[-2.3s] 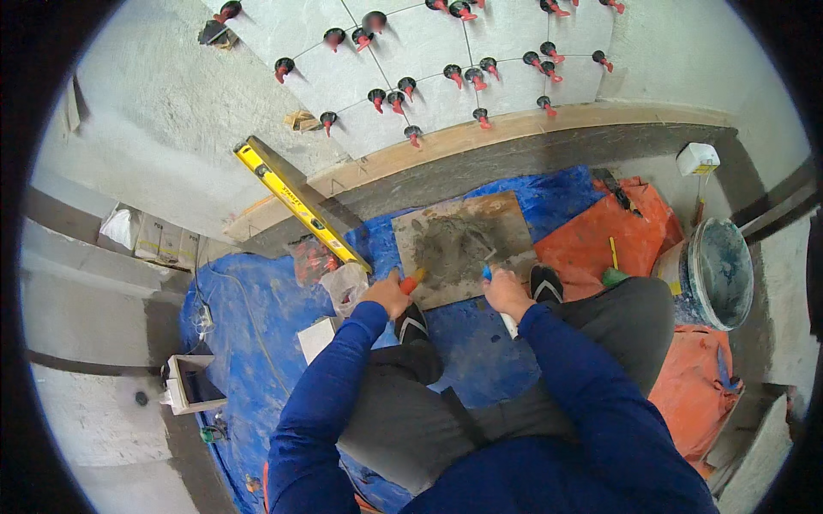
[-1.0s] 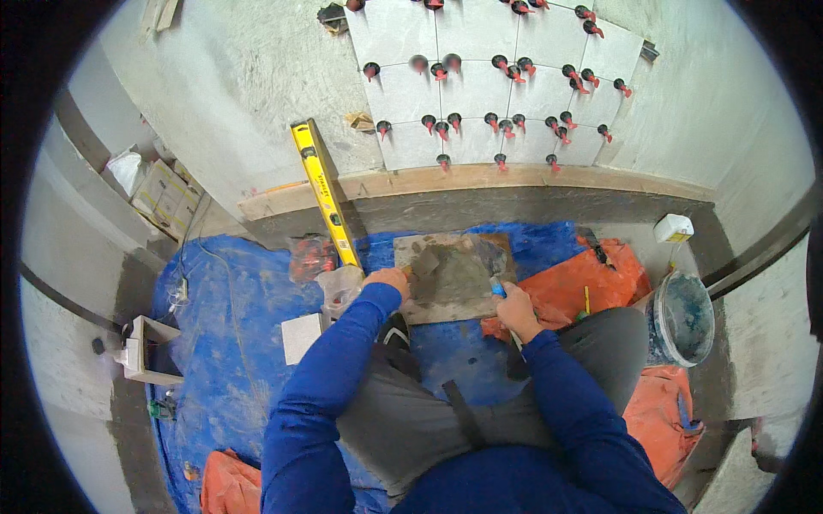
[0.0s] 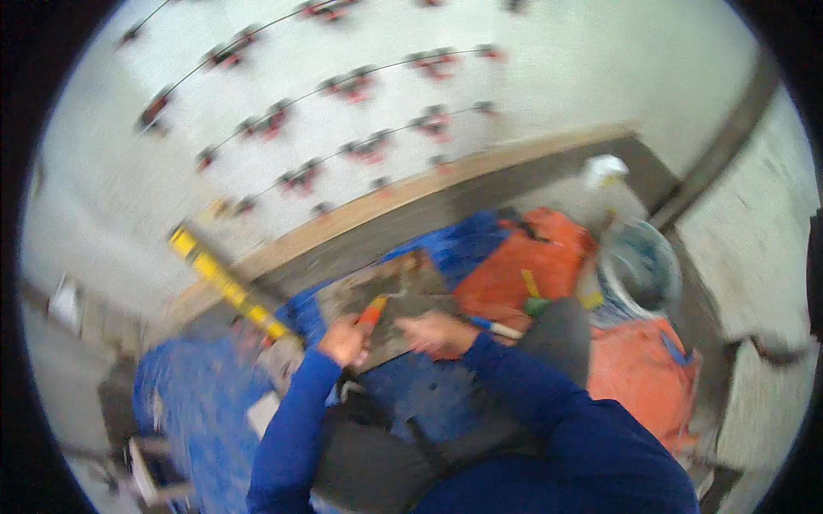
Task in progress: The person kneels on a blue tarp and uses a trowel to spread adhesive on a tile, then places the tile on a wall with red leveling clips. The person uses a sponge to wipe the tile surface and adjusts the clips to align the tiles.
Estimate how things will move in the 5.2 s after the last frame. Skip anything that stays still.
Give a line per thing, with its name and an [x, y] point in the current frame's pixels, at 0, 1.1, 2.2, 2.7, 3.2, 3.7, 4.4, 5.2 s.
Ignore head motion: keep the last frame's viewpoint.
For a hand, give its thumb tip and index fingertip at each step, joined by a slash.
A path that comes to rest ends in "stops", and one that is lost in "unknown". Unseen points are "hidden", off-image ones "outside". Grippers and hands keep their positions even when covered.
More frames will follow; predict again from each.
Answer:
orange-handled trowel: [383, 303] [642, 283] [638, 277] [670, 270] [639, 278] stops
large stained plastic bucket: [635, 272] [635, 272] [635, 272] [635, 272] [632, 274] [634, 272] [625, 295] [625, 295]
left hand: [370, 324]/[370, 327] [256, 374]/[253, 366] [266, 386]/[260, 377] [271, 385]/[265, 377] [274, 382]/[267, 372] [278, 388]/[271, 376] [271, 383]/[265, 374] [273, 379]/[267, 370]
right hand: [402, 333]/[406, 335] [636, 292]/[639, 294] [639, 289]/[643, 289] [679, 292]/[681, 283] [620, 293]/[631, 291] [622, 305]/[625, 288] [610, 324]/[610, 321] [588, 319]/[593, 314]

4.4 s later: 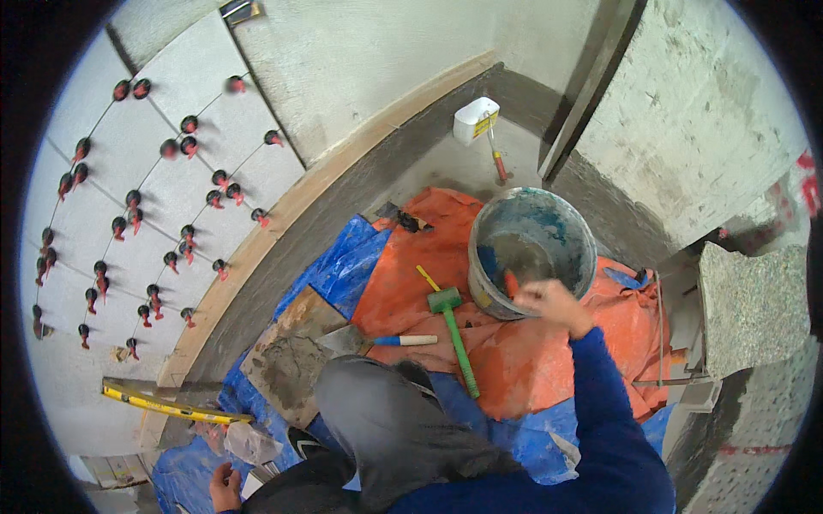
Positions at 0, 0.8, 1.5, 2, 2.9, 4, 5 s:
orange-handled trowel: [511, 279] [511, 279] [511, 279] [511, 279] hidden hidden [514, 251]
right hand: [523, 297]/[523, 291] [509, 284]/[514, 275] [512, 265]/[517, 263] [518, 261]/[522, 260] [520, 282]/[523, 275] [506, 278]/[512, 276] [522, 256]/[530, 258]

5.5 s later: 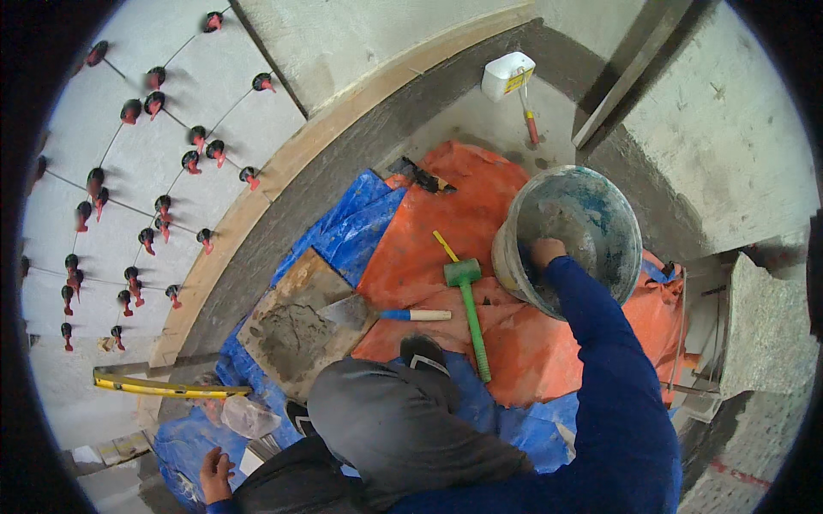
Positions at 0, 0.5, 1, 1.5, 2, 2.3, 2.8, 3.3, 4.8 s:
orange-handled trowel: [557, 243] [560, 256] [598, 253] [563, 243] [543, 237] [535, 235] [590, 264] hidden hidden
left hand: [224, 457]/[218, 449] [230, 448]/[224, 436] [228, 454]/[220, 441] [265, 504]/[242, 496] [271, 500]/[251, 481] [252, 487]/[241, 471] outside outside [113, 481]/[118, 477]
right hand: [536, 258]/[545, 250] [574, 254]/[572, 246] [599, 238]/[602, 221] [529, 223]/[532, 211] [527, 220]/[531, 213] [588, 253]/[591, 254] [593, 275]/[596, 268] [607, 294]/[628, 266] [107, 426]/[110, 420]

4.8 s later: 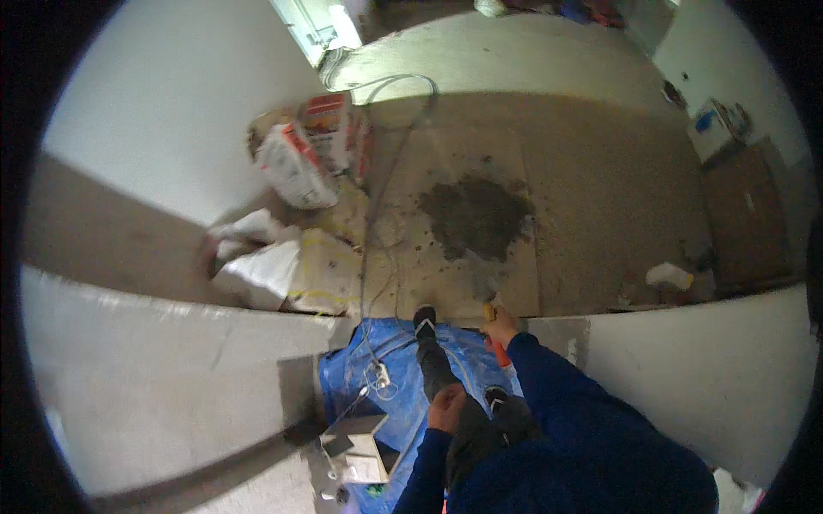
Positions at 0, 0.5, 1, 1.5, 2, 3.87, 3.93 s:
orange-handled trowel: [489, 306] [519, 271] [506, 298] [486, 251] [477, 238] [656, 402] [650, 408]
left hand: [460, 396]/[458, 390] [459, 311]/[461, 314] [452, 291]/[458, 298] [447, 287]/[452, 295] [440, 345]/[442, 347] [681, 410]/[674, 347] [673, 405]/[662, 346]
right hand: [483, 325]/[487, 320] [511, 280]/[516, 276] [496, 307]/[505, 304] [478, 261]/[482, 262] [468, 256]/[472, 255] [646, 407]/[644, 406] [639, 414]/[637, 413]

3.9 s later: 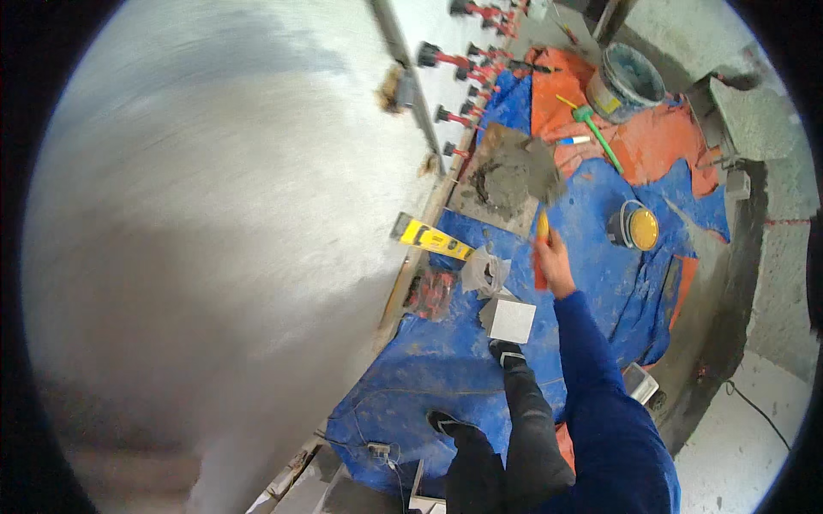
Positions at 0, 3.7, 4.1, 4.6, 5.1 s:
orange-handled trowel: [544, 215] [308, 334] [264, 338] [218, 375] outside
right hand: [538, 241]/[538, 239] [317, 348]/[318, 342] [272, 349]/[273, 345] [236, 391]/[236, 386] outside

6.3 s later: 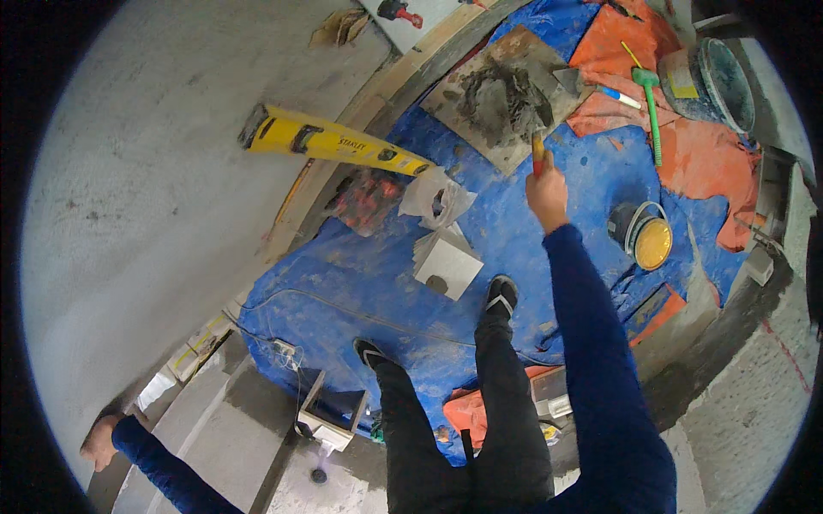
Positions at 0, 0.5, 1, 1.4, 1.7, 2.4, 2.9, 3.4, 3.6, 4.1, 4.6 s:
orange-handled trowel: [538, 136] [558, 130] [540, 191] [523, 258] [543, 248] [625, 148] [573, 105] [573, 84] hidden hidden hidden
scraper with blue and white handle: [604, 90] [604, 90] [604, 90] [604, 90] [604, 90] [604, 90] [604, 90] [604, 90] [604, 90] [566, 51] [462, 201]
right hand: [534, 172]/[545, 152] [543, 168]/[552, 151] [528, 223]/[529, 206] [511, 285]/[512, 272] [530, 279]/[530, 266] [635, 176]/[633, 184] [585, 107]/[588, 117] [626, 119]/[630, 112] [601, 108]/[607, 101] [602, 65]/[595, 55] [475, 166]/[454, 164]

